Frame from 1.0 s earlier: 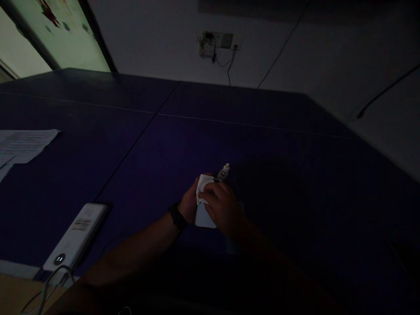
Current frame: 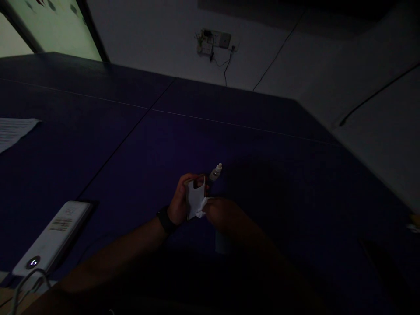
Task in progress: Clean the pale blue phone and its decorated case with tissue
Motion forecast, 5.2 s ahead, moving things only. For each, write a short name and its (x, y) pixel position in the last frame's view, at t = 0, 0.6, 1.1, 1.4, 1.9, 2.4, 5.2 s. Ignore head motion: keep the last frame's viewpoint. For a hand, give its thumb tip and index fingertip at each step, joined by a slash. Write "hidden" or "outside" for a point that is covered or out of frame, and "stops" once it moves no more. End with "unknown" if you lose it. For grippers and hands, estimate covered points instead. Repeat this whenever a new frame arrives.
white tissue: (204, 207) (193, 215) (192, 209) (195, 207) (199, 191) (191, 193) (190, 209)
left hand: (182, 185)/(194, 179) (185, 191)/(197, 183) (179, 178)/(189, 173) (179, 178)/(189, 173) (179, 177)/(190, 173) (185, 176)/(195, 174) unknown
right hand: (204, 215)/(203, 220) (199, 222)/(198, 227) (191, 223)/(193, 225) (195, 215)/(196, 220) (197, 208)/(193, 209) (192, 204)/(189, 203) (188, 221)/(192, 223)

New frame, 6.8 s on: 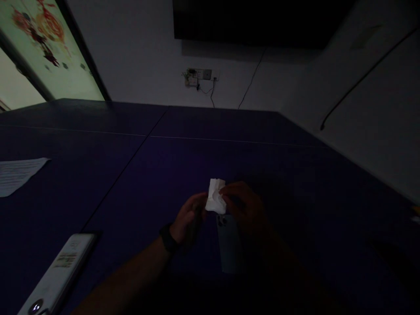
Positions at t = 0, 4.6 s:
white tissue: (217, 196) (203, 211)
right hand: (224, 198)/(219, 197) (203, 217)/(198, 217)

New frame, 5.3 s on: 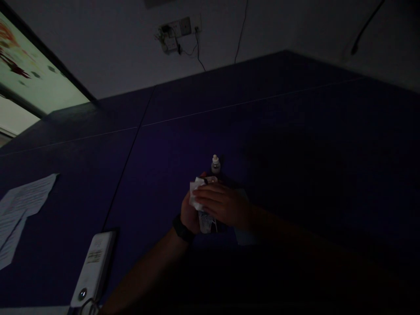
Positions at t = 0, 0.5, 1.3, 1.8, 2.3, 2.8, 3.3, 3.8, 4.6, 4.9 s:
decorated phone case: (207, 214) (206, 197) (205, 198) (202, 203) (204, 199) (203, 204) (208, 205) stops
white tissue: (197, 193) (199, 221) (201, 207) (206, 196) (202, 223) (207, 199) (212, 184) (209, 193) (215, 184) (208, 196)
left hand: (196, 184)/(208, 179) (194, 181)/(205, 173) (192, 181)/(202, 173) (190, 180)/(200, 173) (191, 180)/(201, 173) stops
right hand: (203, 209)/(192, 206) (203, 226)/(206, 226) (204, 222)/(206, 222) (208, 216)/(208, 216) (209, 228)/(210, 226) (208, 215)/(207, 214) (210, 191)/(209, 190) (209, 199)/(209, 201) (211, 193)/(210, 194) (208, 203)/(207, 202)

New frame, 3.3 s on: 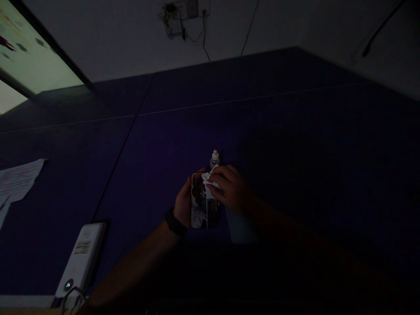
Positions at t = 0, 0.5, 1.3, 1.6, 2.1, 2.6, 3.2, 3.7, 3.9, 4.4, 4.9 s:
decorated phone case: (204, 201) (203, 201) (203, 199) (202, 202) (203, 203) (202, 200) (202, 204) (203, 198) (203, 204) (201, 197) (202, 192)
white tissue: (210, 180) (206, 189) (213, 180) (205, 192) (202, 187) (207, 191) (200, 184) (197, 198) (198, 189) (195, 195) (197, 214)
right hand: (208, 187)/(207, 186) (205, 195)/(205, 197) (209, 189)/(207, 190) (205, 200)/(203, 198) (204, 196)/(202, 199) (208, 200)/(208, 203) (199, 197)/(195, 198) (197, 208)/(194, 211) (199, 203)/(195, 204) (200, 213)/(194, 212) (202, 228)/(201, 229)

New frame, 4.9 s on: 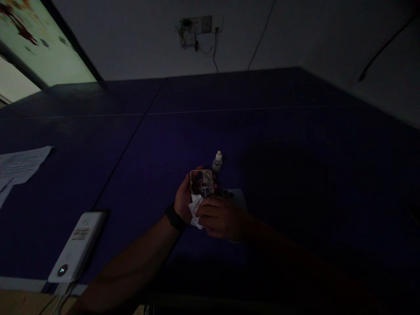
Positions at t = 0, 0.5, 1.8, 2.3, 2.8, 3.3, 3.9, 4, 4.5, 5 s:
decorated phone case: (203, 191) (201, 198) (204, 201) (205, 202) (204, 202) (205, 202) (207, 201) stops
white tissue: (196, 211) (210, 195) (210, 224) (215, 217) (209, 221) (211, 224) (200, 228) stops
left hand: (191, 173)/(201, 167) (189, 173)/(201, 167) (189, 177)/(201, 170) (191, 177)/(203, 169) (191, 178)/(204, 170) (190, 178)/(204, 170) (192, 178)/(207, 171) (194, 178)/(208, 172) stops
right hand: (200, 224)/(199, 226) (213, 206)/(209, 208) (216, 225)/(212, 227) (217, 222)/(214, 224) (213, 229)/(209, 228) (211, 230)/(212, 234) (207, 231)/(202, 231) (204, 231)/(201, 232) stops

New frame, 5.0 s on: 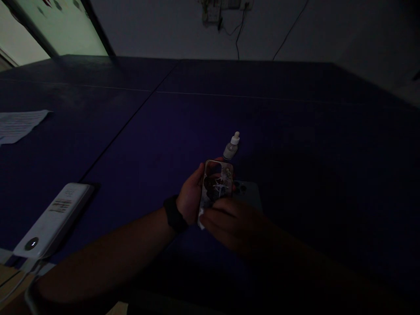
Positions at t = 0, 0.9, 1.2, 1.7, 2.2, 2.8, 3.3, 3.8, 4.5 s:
decorated phone case: (217, 190) (226, 201) (224, 200) (223, 194) (199, 187) (211, 199) (215, 200) stops
white tissue: (201, 220) (212, 191) (225, 179) (263, 166) (271, 162) (269, 165) (274, 164) (285, 159) (275, 170)
pale blue phone: (248, 199) (248, 199) (248, 199) (248, 199) (248, 199) (248, 199) (252, 211) (249, 212) (243, 212)
left hand: (204, 162)/(222, 159) (210, 164)/(227, 164) (208, 164)/(227, 164) (203, 157)/(214, 150) (198, 162)/(192, 151) (214, 174)/(202, 169) (285, 217)/(248, 184) unknown
right hand: (207, 224)/(207, 227) (220, 197)/(212, 195) (230, 185)/(221, 181) (256, 167)/(250, 165) (270, 160)/(264, 161) (266, 163)/(261, 165) (270, 161)/(264, 163) (282, 157)/(276, 159) (278, 164)/(265, 160)

